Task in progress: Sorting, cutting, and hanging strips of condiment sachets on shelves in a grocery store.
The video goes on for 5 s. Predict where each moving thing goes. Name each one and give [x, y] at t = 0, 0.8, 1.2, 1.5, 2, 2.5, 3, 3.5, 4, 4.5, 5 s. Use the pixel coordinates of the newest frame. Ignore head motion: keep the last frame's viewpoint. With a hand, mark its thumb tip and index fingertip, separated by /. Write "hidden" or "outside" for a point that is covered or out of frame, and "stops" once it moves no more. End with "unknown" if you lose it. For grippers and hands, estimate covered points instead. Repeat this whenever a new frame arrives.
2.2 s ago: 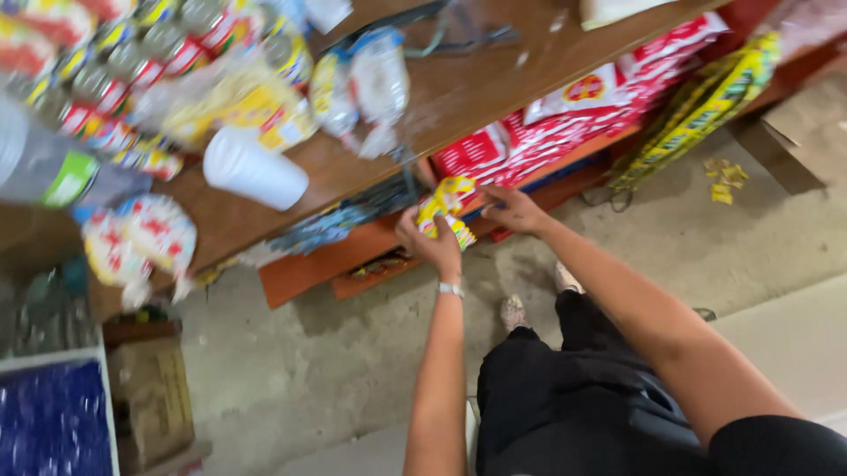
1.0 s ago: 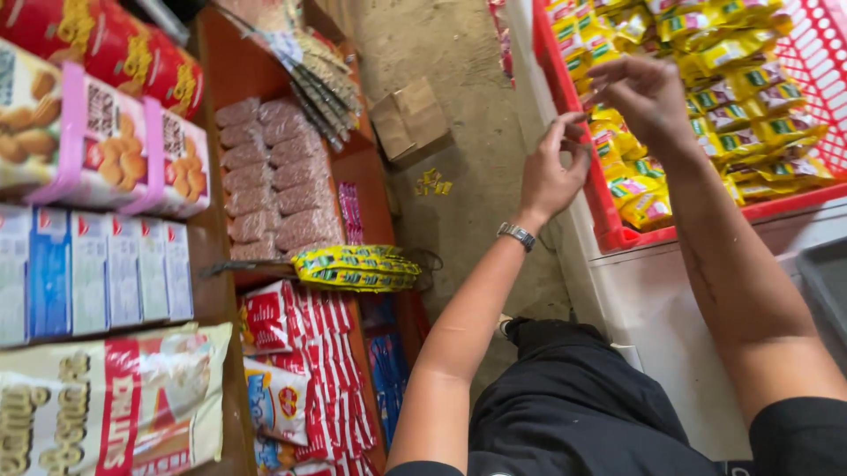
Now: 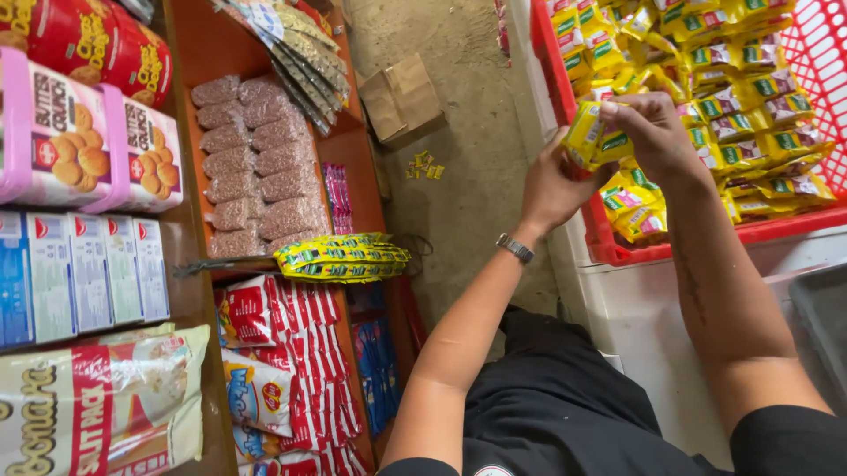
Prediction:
yellow condiment sachet strip: [592, 134] [458, 250] [317, 465] outside outside outside outside outside outside outside outside
left hand: [614, 166]/[588, 136] [348, 322]/[342, 305] outside/[304, 474] outside outside outside outside outside outside outside outside
right hand: [609, 110]/[604, 127] [370, 302]/[393, 288] outside/[339, 453] outside outside outside outside outside outside outside outside

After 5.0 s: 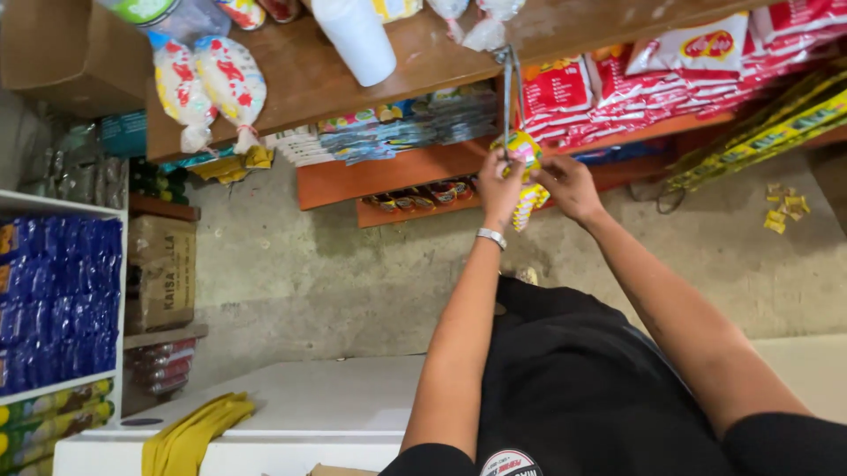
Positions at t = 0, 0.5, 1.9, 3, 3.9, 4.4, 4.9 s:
left hand: [521, 159]/[515, 154] [507, 158]/[514, 156] [513, 169]/[496, 158] outside outside outside outside
right hand: [537, 173]/[536, 165] [520, 129]/[520, 132] [623, 181]/[620, 164] outside outside outside outside

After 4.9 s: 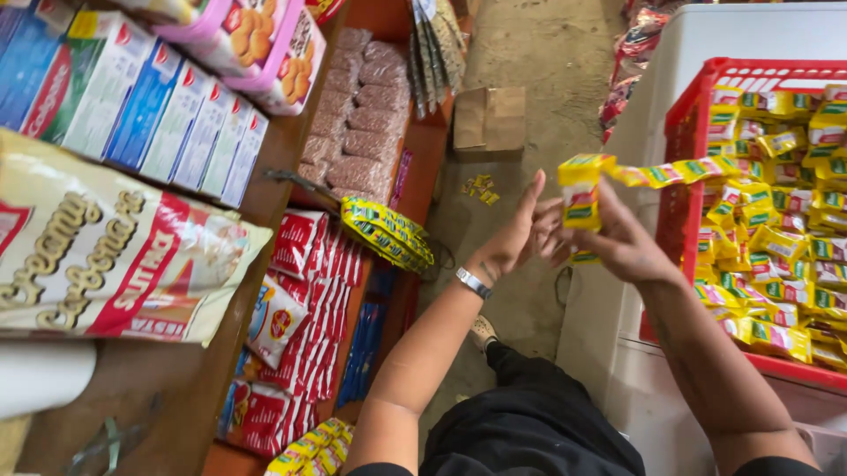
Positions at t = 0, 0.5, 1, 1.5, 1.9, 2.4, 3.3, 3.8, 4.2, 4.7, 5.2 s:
yellow condiment sachet strip: [585, 185] [431, 245] [322, 389] [239, 440] [194, 429] [163, 429] [176, 455] [185, 448] [167, 462] [136, 472] [162, 458]
left hand: [532, 179]/[582, 206] [421, 225]/[457, 224] [313, 401]/[352, 388] [315, 470]/[309, 460] outside [144, 465]/[142, 455] outside outside outside/[131, 475] outside outside
right hand: [569, 235]/[563, 186] [469, 209]/[451, 234] [302, 366]/[306, 388] [234, 439]/[226, 435] [192, 425]/[183, 423] [155, 424]/[145, 432] [178, 442]/[182, 427] [210, 443]/[202, 419] [211, 460]/[214, 437] [149, 457]/[153, 439] [181, 441]/[174, 429]

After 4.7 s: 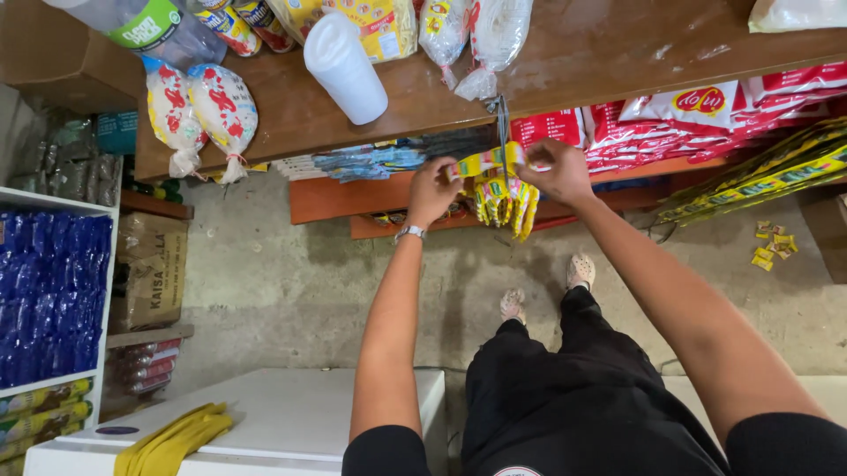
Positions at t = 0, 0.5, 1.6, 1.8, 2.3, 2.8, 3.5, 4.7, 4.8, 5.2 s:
yellow condiment sachet strip: [491, 160] [508, 170] [514, 169] [522, 175] hidden hidden hidden hidden hidden hidden
left hand: [461, 181]/[456, 164] [479, 184]/[471, 157] [494, 181]/[489, 153] [511, 175]/[500, 157] outside outside outside outside outside outside
right hand: [519, 170]/[528, 154] [535, 179]/[536, 160] [533, 187]/[539, 155] [572, 184]/[577, 156] outside outside outside outside outside outside

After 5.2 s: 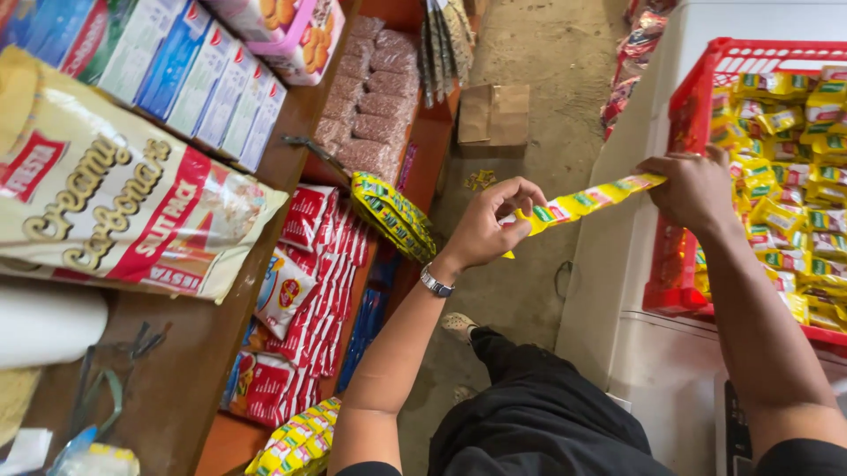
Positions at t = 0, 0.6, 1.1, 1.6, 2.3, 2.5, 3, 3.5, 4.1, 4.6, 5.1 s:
yellow condiment sachet strip: [602, 197] [511, 210] [329, 320] [222, 414] [143, 446] [124, 453] [105, 452] [159, 455] [183, 461] [205, 464] [210, 452]
left hand: [527, 222]/[540, 208] [451, 295]/[444, 261] [299, 405]/[279, 375] outside outside outside outside outside outside outside [204, 475]/[187, 460]
right hand: [649, 189]/[637, 166] [524, 163]/[543, 166] [325, 292]/[335, 281] [255, 376]/[247, 361] [166, 423]/[161, 405] [147, 427]/[137, 412] [129, 428]/[123, 415] [173, 437]/[168, 420] [198, 445]/[186, 433] [192, 458]/[182, 441] [232, 443]/[209, 434]

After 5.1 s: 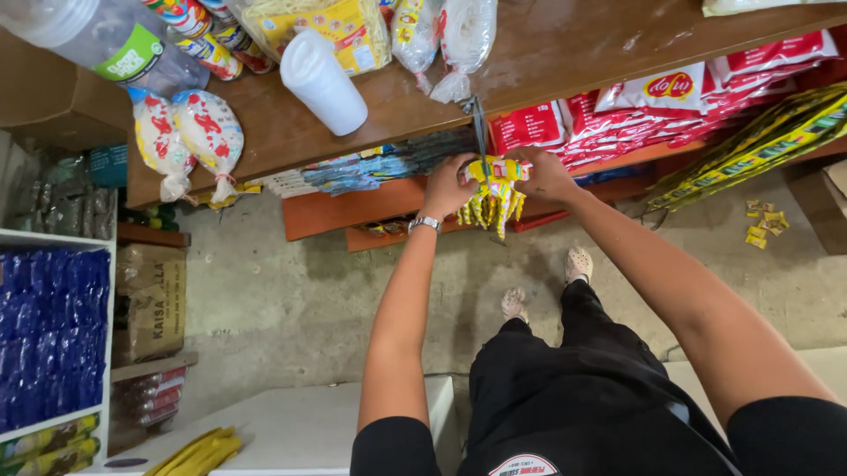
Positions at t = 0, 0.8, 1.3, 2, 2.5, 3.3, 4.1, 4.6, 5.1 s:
left hand: [474, 181]/[473, 157] [447, 177]/[447, 156] [451, 175]/[446, 155] [545, 259]/[546, 259] outside outside outside outside outside
right hand: [514, 184]/[507, 158] [500, 164]/[494, 153] [500, 179]/[493, 148] [720, 218]/[719, 196] outside outside outside outside outside

